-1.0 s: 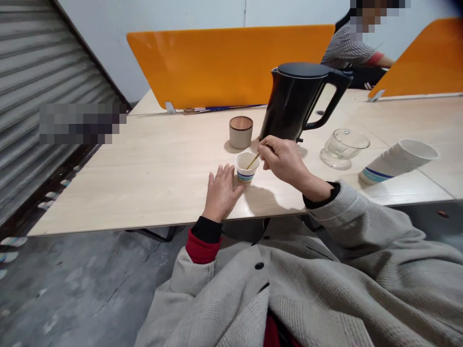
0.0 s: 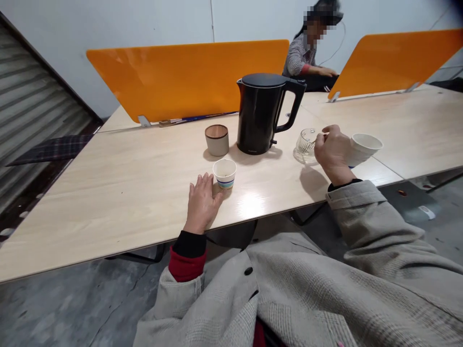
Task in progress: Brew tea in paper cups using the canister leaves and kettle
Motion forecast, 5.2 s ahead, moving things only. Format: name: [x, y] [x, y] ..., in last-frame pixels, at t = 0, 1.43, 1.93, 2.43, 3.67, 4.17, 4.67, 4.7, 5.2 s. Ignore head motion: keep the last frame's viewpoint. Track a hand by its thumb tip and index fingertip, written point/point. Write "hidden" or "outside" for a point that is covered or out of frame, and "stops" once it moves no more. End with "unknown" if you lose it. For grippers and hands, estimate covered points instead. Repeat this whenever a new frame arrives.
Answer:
white paper cup with blue stripes: [225, 174] [225, 174] [225, 174] [225, 174] [219, 185] [138, 164] [87, 150] [84, 149] [71, 152]

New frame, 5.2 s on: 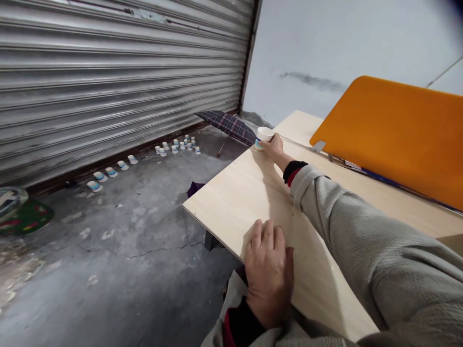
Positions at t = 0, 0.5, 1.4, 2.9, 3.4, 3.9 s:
right hand: [258, 143]/[267, 135] [296, 205]/[285, 203] outside unknown

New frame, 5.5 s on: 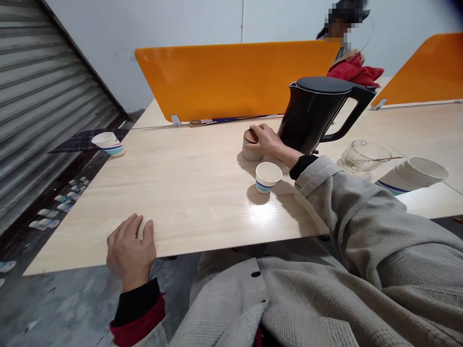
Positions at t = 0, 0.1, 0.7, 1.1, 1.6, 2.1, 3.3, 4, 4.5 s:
long gold spoon: [383, 159] [383, 159] [383, 159] [383, 159] [383, 159] [383, 159] [362, 162] [358, 198] [305, 208]
beige ceramic tea canister: hidden [253, 138] [250, 212] [248, 212] [276, 211] [281, 213] [281, 211] [286, 213] [287, 212]
round wooden lid: hidden [256, 127] [254, 208] [252, 210] [285, 208] [316, 193] [323, 190] stops
left hand: [148, 220]/[146, 219] [149, 220]/[147, 219] [214, 235]/[196, 204] [268, 231]/[243, 195] [293, 225]/[271, 196] [300, 229]/[274, 194] [294, 227]/[271, 193] [303, 232]/[275, 194] [305, 232]/[275, 194]

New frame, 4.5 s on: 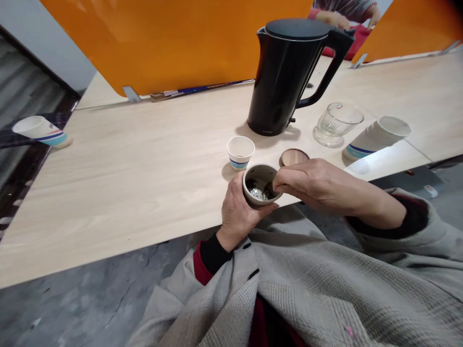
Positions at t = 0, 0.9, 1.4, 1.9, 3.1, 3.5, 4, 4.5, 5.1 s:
long gold spoon: [272, 183] [290, 148] [263, 140] [287, 129] [383, 111] [357, 122] stops
beige ceramic tea canister: [261, 187] [262, 187] [262, 186] [261, 188] [259, 186] [260, 186] [259, 187] [254, 192] [252, 191]
round wooden lid: [294, 159] [294, 159] [294, 159] [294, 159] [294, 159] [294, 159] [289, 161] [259, 192] [258, 194]
left hand: [278, 204]/[247, 171] [276, 204]/[248, 171] [276, 204]/[247, 171] [273, 203]/[247, 171] [269, 199]/[245, 170] [270, 200]/[245, 171] [271, 201]/[245, 171] [277, 203]/[246, 171] [274, 205]/[246, 169]
right hand: [279, 185]/[284, 196] [307, 114]/[308, 129] [273, 135]/[275, 147] [316, 111]/[307, 125] [409, 103]/[396, 108] [365, 112]/[374, 102] [275, 166]/[279, 147] [251, 219]/[233, 170] [244, 216]/[232, 173]

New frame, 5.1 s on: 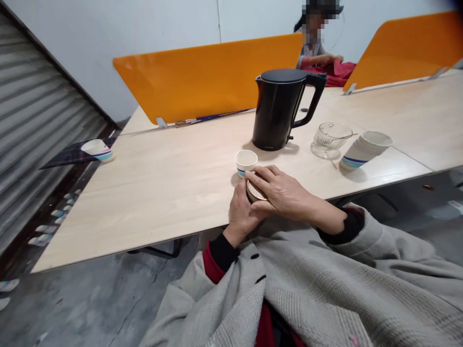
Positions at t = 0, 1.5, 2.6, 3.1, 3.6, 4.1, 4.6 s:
beige ceramic tea canister: [255, 193] [232, 142] stops
round wooden lid: [257, 188] [231, 134] stops
black electric kettle: [277, 110] [277, 110] [277, 110] [286, 120] [315, 151] [314, 166] [309, 168]
left hand: [276, 208]/[251, 176] [237, 151]/[226, 133] [232, 190]/[226, 181] [233, 191]/[230, 184] [291, 191]/[274, 163] [307, 190]/[291, 173] [304, 191]/[290, 177]
right hand: [248, 212]/[238, 177] [244, 179]/[240, 162] [309, 97]/[321, 88] [318, 95]/[325, 108] [362, 110]/[372, 123] [333, 109]/[347, 121] [305, 117]/[326, 121]

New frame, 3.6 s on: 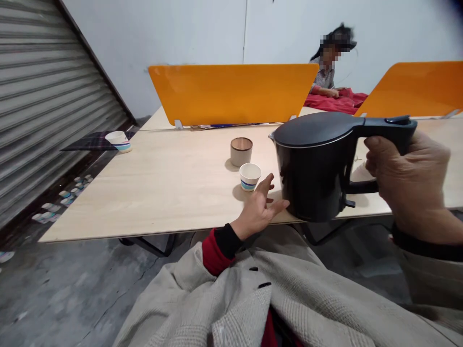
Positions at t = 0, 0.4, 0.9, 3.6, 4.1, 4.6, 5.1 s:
black electric kettle: [316, 167] [315, 180] [312, 182] [286, 127] stops
left hand: [290, 202]/[277, 174] [306, 203]/[293, 186] [303, 204]/[291, 189] [220, 188]/[218, 182] [239, 196]/[229, 180] stops
right hand: [361, 136]/[371, 150] [334, 132]/[348, 144] [311, 135]/[329, 142] [317, 116]/[325, 116] [260, 194]/[266, 178] [256, 198]/[261, 179] [256, 197]/[262, 179]

